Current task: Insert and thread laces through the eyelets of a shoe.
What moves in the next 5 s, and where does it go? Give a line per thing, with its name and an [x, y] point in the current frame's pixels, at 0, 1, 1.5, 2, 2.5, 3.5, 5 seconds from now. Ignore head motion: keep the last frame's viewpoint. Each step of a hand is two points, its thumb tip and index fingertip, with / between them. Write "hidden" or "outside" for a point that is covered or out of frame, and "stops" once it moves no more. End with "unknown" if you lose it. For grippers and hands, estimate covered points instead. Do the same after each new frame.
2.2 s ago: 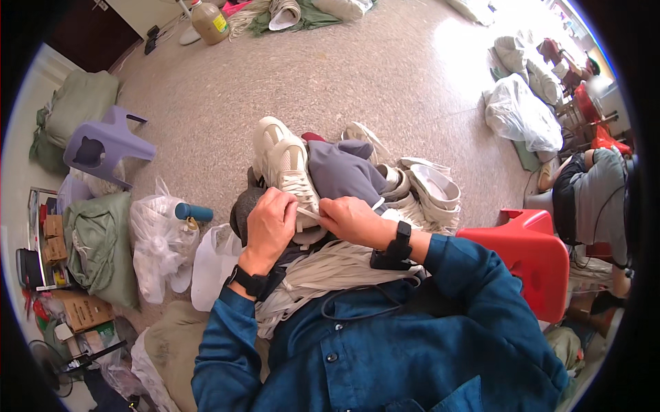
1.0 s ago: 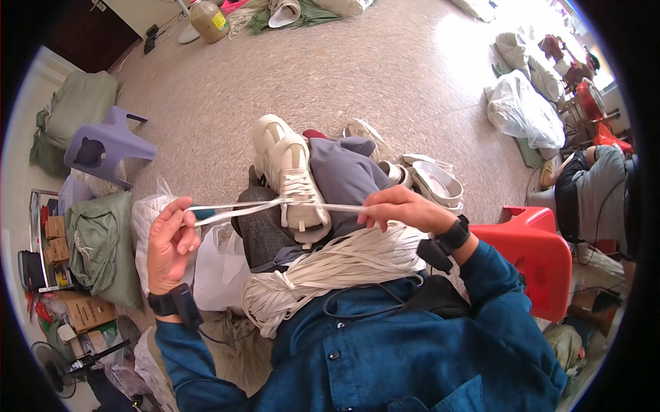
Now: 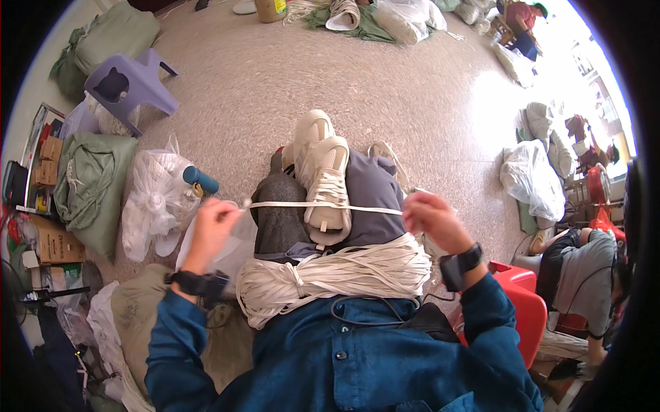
left hand: [237, 210]/[234, 210] [310, 198]/[306, 197] [307, 200]/[304, 197] [306, 199]/[305, 198] [312, 202]/[308, 201] [334, 216]/[337, 206] [321, 215]/[325, 203]
right hand: [414, 204]/[408, 203] [367, 216]/[367, 213] [365, 212]/[366, 211] [365, 213]/[366, 211] [361, 211]/[362, 210] [352, 209]/[355, 206] [351, 226]/[349, 220]

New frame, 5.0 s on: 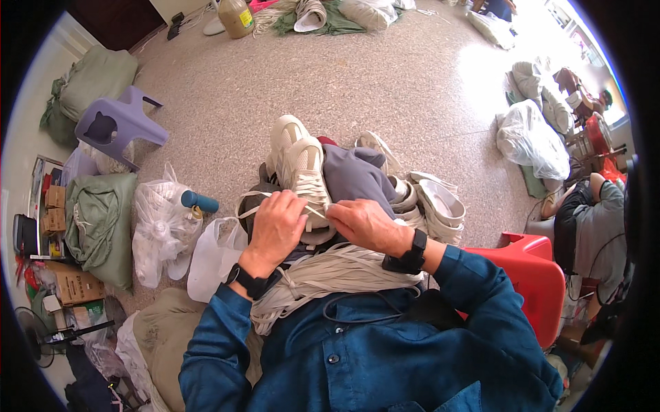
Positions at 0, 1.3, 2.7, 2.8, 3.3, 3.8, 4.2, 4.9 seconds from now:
flat cream shoelace: [311, 207] [306, 205] [319, 201] [325, 200] [318, 200] [319, 204] stops
left hand: [304, 216]/[305, 205] [271, 254]/[260, 253] [296, 206]/[291, 207] [298, 209]/[292, 207] [300, 198]/[296, 195] [299, 208]/[292, 204] stops
right hand: [335, 222]/[331, 216] [325, 216]/[328, 200] [383, 205]/[385, 204] [434, 206]/[439, 209] [351, 205]/[352, 194] [366, 214]/[369, 209] [389, 223]/[397, 221] [365, 236]/[368, 235]

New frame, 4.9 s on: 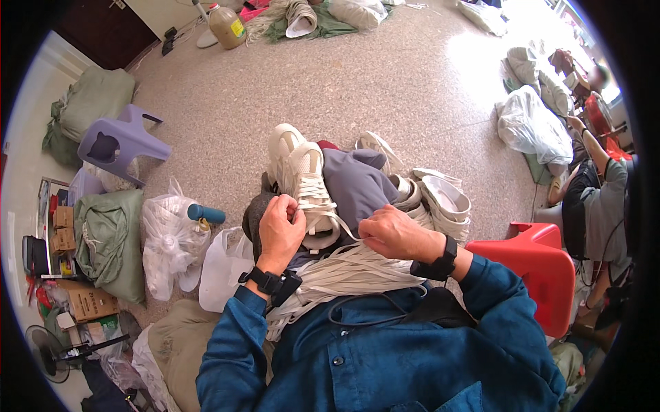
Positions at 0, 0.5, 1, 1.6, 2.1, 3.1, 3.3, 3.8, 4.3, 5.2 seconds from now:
flat cream shoelace: [320, 211] [317, 210] [318, 210] [314, 211] [301, 203] [307, 205] [306, 203] [310, 203] [314, 204] [326, 234]
left hand: [300, 210]/[295, 209] [297, 201]/[293, 198] [291, 206]/[292, 203] [278, 197]/[283, 196] [292, 200]/[289, 201] [293, 204]/[293, 203] [294, 203]/[292, 203] [294, 203]/[292, 203] [299, 211]/[294, 202] [324, 217]/[320, 213]
right hand: [368, 238]/[371, 237] [350, 222]/[352, 217] [352, 232]/[355, 227] [340, 233]/[342, 227] [318, 220]/[317, 216] [308, 218]/[308, 229] [304, 216]/[305, 227] [329, 229]/[330, 223] [336, 233]/[331, 223] [346, 254]/[347, 252]

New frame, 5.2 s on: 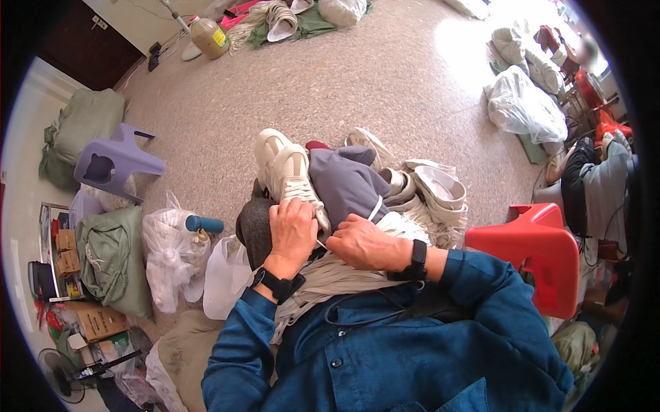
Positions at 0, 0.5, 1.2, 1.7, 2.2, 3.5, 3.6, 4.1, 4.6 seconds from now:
flat cream shoelace: [318, 235] [311, 222] [300, 215] [297, 214] [305, 211] [300, 206] [300, 206] [299, 211] [303, 215]
left hand: [315, 218]/[311, 214] [280, 212]/[285, 205] [187, 236]/[189, 234] [278, 226]/[278, 227] [285, 213]/[287, 214] [317, 219]/[316, 215] [316, 217]/[316, 213] [263, 253]/[260, 254] [302, 234]/[295, 232]
right hand: [339, 253]/[340, 251] [357, 233]/[367, 236] [451, 153]/[444, 157] [325, 232]/[323, 233] [337, 227]/[338, 228] [327, 213]/[329, 209] [327, 220]/[328, 212] [329, 209]/[324, 198] [330, 229]/[341, 221]

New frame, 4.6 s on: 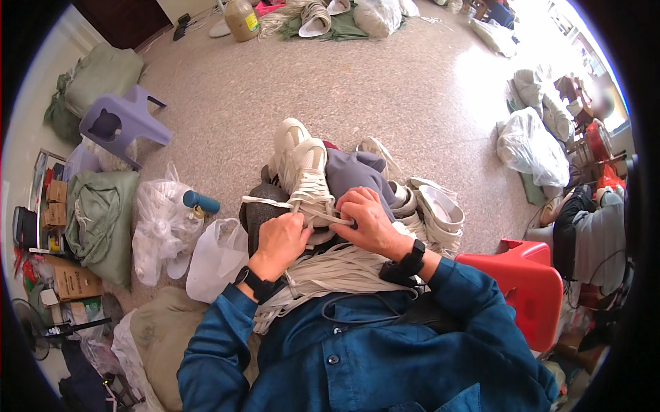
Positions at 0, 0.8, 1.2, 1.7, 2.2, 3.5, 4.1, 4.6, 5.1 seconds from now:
cream sneaker upper: [312, 191] [313, 192] [311, 182] [312, 193] [312, 191] [310, 191] [299, 183] [303, 183] [305, 182]
flat cream shoelace: [312, 209] [310, 202] [291, 198] [317, 209] [314, 208] [312, 201] [289, 183] [296, 186] [297, 180]
left hand: [307, 228]/[300, 224] [299, 217]/[291, 210] [294, 208]/[291, 208] [295, 211]/[290, 212] [292, 205]/[293, 205] [281, 203]/[281, 188] [273, 199]/[266, 178] [275, 202]/[269, 185] [277, 199]/[269, 183]
right hand: [337, 227]/[349, 221] [328, 214]/[332, 205] [305, 211]/[306, 205] [395, 228]/[395, 221] [351, 220]/[349, 208] [360, 225]/[370, 193] [336, 180]/[345, 162] stops

